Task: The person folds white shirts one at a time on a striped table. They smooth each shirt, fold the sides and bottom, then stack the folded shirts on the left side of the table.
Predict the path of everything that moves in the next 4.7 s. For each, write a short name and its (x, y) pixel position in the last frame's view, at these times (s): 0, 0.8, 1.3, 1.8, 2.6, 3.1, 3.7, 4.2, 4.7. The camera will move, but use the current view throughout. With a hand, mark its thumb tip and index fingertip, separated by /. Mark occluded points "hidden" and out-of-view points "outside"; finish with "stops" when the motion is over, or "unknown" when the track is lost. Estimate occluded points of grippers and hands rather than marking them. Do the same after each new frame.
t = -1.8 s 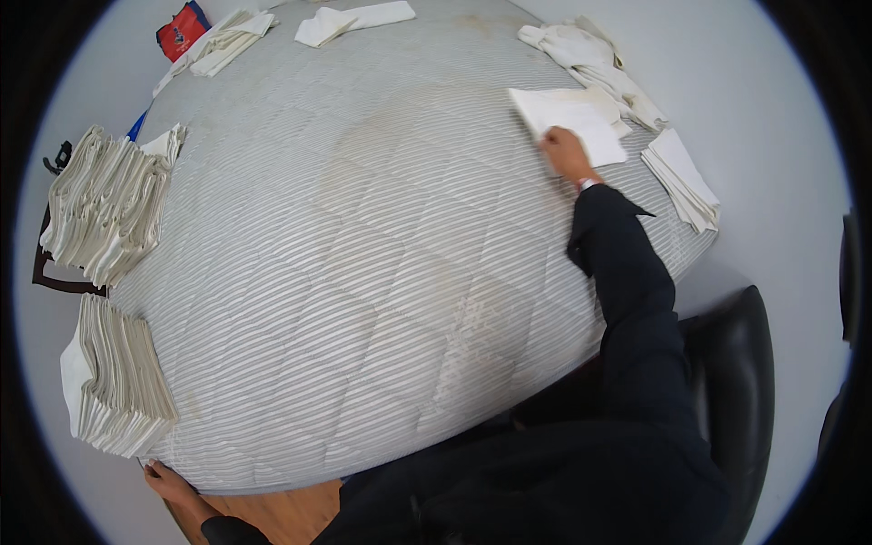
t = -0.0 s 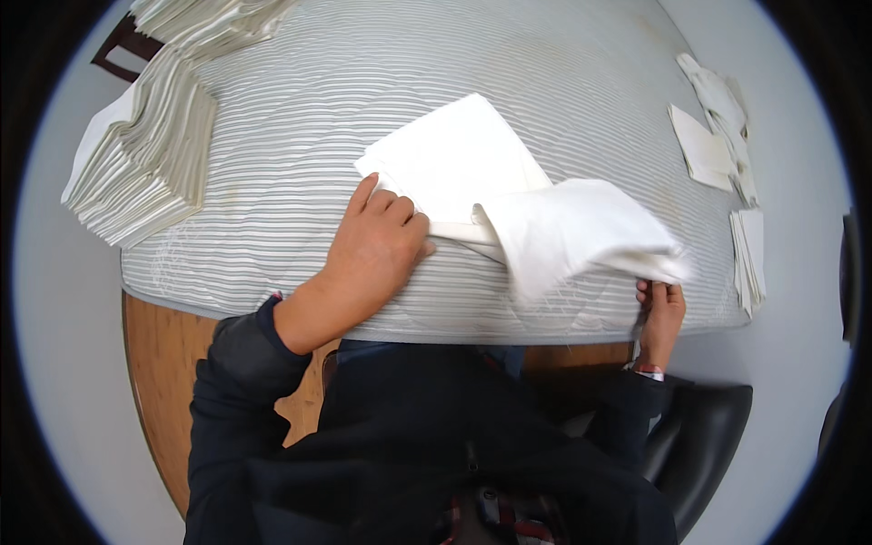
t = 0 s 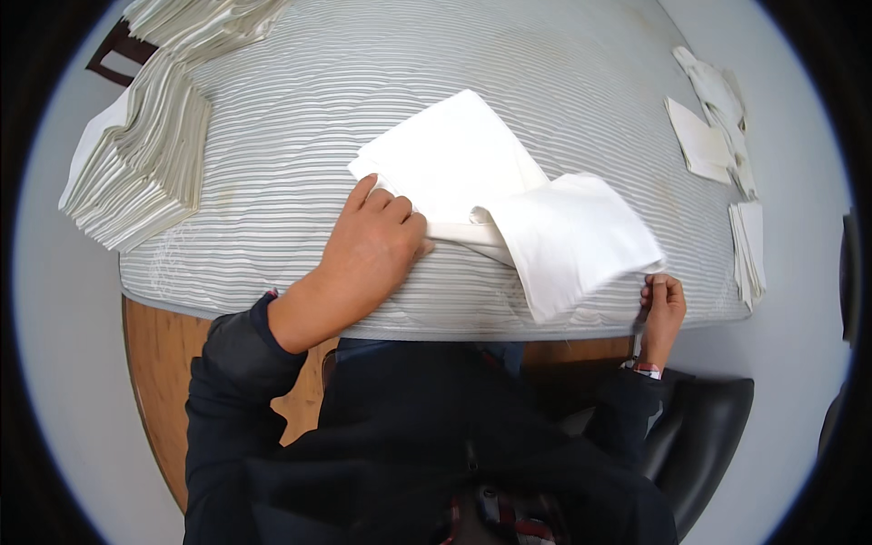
white cloth with a small label: (501, 195) (511, 192) (612, 205) (683, 248) (699, 354) (698, 409) (556, 219) (414, 203) (484, 227)
left hand: (419, 244)/(416, 226) (501, 232)/(502, 220) (588, 208)/(585, 171) (634, 230)/(625, 185) unknown
right hand: (666, 275)/(662, 274) (502, 286)/(520, 247) (740, 187)/(727, 153) unknown

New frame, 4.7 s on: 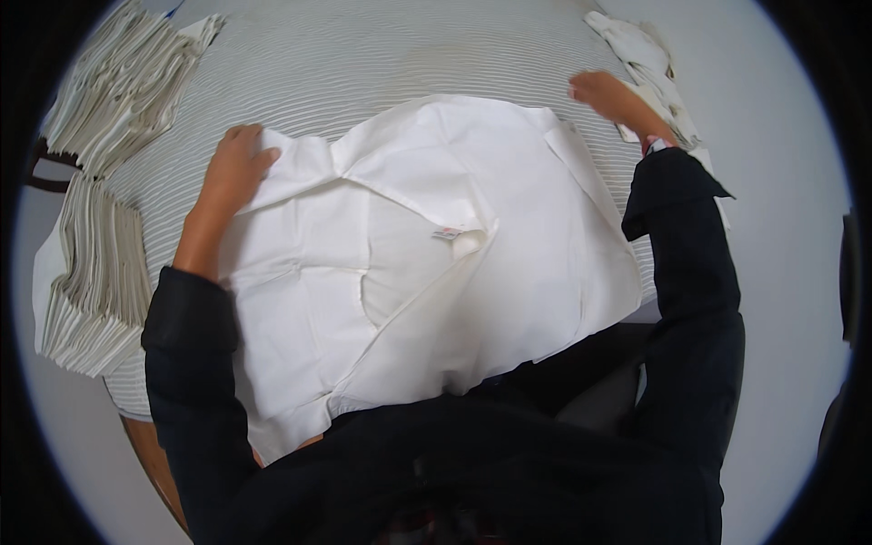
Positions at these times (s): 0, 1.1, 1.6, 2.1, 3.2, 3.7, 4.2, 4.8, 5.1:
white cloth with a small label: (436, 259) (430, 237) (439, 219) (429, 213) (420, 215) (424, 222) (410, 222) (403, 220) (405, 242)
left hand: (269, 151)/(254, 130) (239, 96)/(232, 93) (465, 272)/(434, 259) (409, 323)/(394, 320) (354, 382)/(351, 375) (261, 112)/(243, 129) (235, 104)/(219, 110) (216, 122)/(205, 106) (324, 306)/(292, 245)
right hand: (568, 97)/(571, 88) (622, 119)/(626, 112) (413, 156)/(421, 137) (396, 142)/(394, 148) (365, 73)/(374, 71) (446, 86)/(456, 85) (453, 74)/(466, 75) (425, 74)/(430, 51) (417, 297)/(396, 235)

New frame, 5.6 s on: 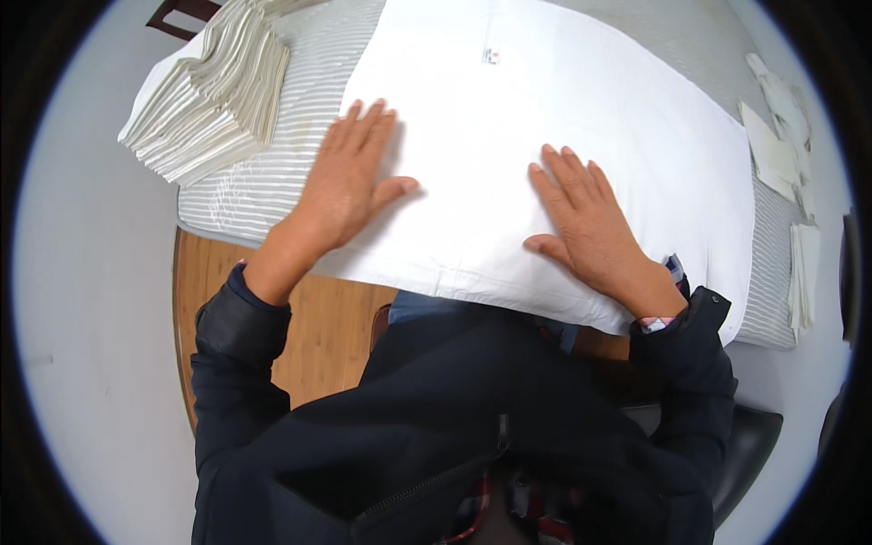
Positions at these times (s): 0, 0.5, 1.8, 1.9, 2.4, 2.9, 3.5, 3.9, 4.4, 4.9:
left hand: (411, 182)/(387, 112) (499, 123)/(488, 89) (499, 161)/(497, 100) (499, 162)/(497, 99) (501, 166)/(497, 101) (498, 165)/(495, 102) (500, 153)/(494, 97) stops
right hand: (529, 240)/(539, 170) (518, 114)/(516, 82) (510, 104)/(513, 69) stops

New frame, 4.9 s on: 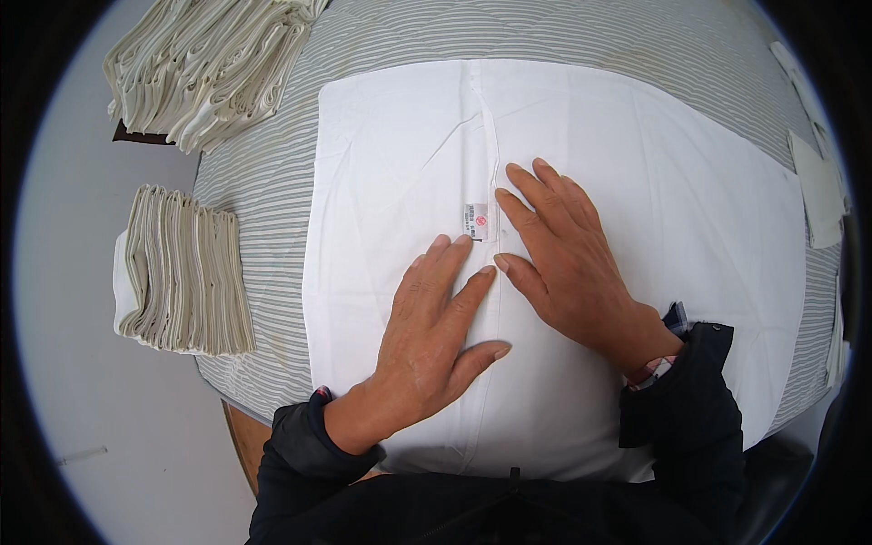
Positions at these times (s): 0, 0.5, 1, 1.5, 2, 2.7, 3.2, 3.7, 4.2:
right hand: (509, 258)/(508, 198) (509, 257)/(507, 197) (506, 254)/(509, 194) (507, 244)/(507, 193) (510, 241)/(503, 202) (515, 236)/(510, 222) (505, 249)/(483, 217) (503, 246)/(483, 193) (504, 242)/(496, 178)

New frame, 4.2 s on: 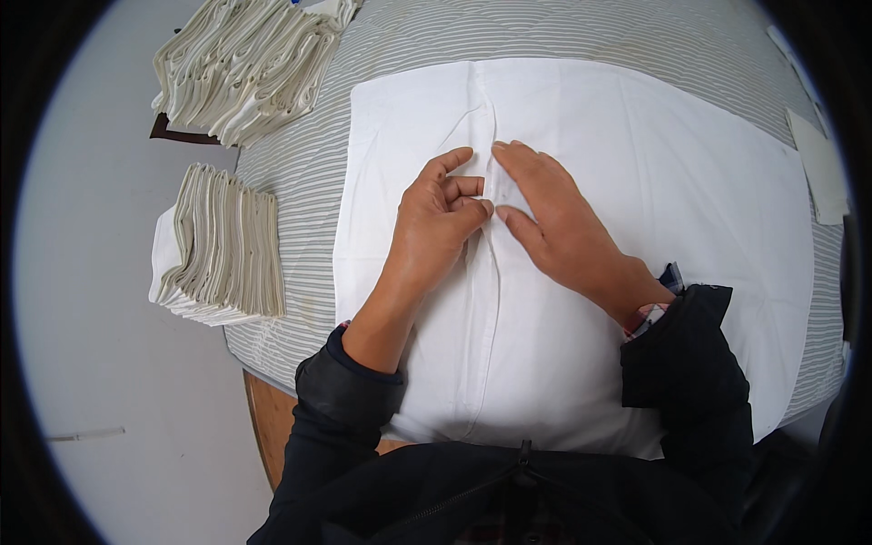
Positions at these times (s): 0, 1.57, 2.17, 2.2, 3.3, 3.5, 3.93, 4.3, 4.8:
white cloth with a small label: (559, 243) (558, 243) (558, 244) (558, 243) (597, 253) (597, 249) (598, 244) (591, 247) (609, 261)
left hand: (485, 206)/(466, 159) (490, 220)/(470, 172) (491, 222)/(474, 175) (488, 220)/(471, 175) (499, 130)/(484, 93) stops
right hand: (508, 212)/(498, 156) (488, 248)/(489, 184) (485, 248)/(487, 185) (485, 248)/(486, 185) (720, 128)/(728, 108) (773, 145)/(775, 136) (783, 136)/(784, 132) (773, 140)/(777, 123) (770, 201)/(784, 180)

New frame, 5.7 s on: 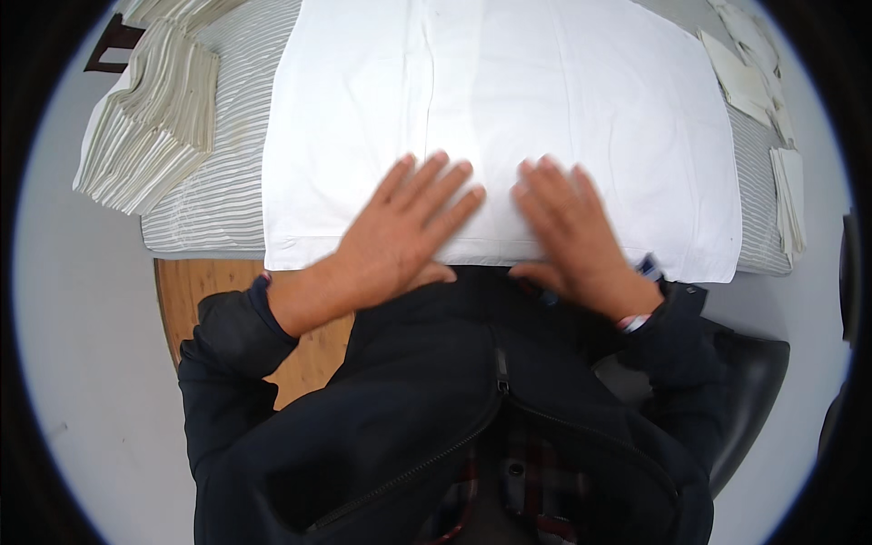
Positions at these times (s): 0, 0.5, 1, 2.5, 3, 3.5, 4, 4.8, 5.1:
white cloth with a small label: (507, 123) (499, 79) (476, 29) (477, 21) (506, 15) (471, 91) (492, 104) (501, 99) (494, 116)
left hand: (445, 263)/(474, 189) (336, 221)/(357, 204) outside (304, 24)/(290, 34) (304, 56)/(288, 79) (226, 183)/(217, 203) (286, 126)/(292, 86) outside (464, 12)/(461, 10)
right hand: (534, 259)/(524, 191) (566, 225)/(550, 201) outside (547, 17)/outside (537, 66)/(520, 35) (488, 165)/(469, 125) (640, 191)/(631, 160) (659, 47)/(657, 55) (642, 54)/(643, 62)

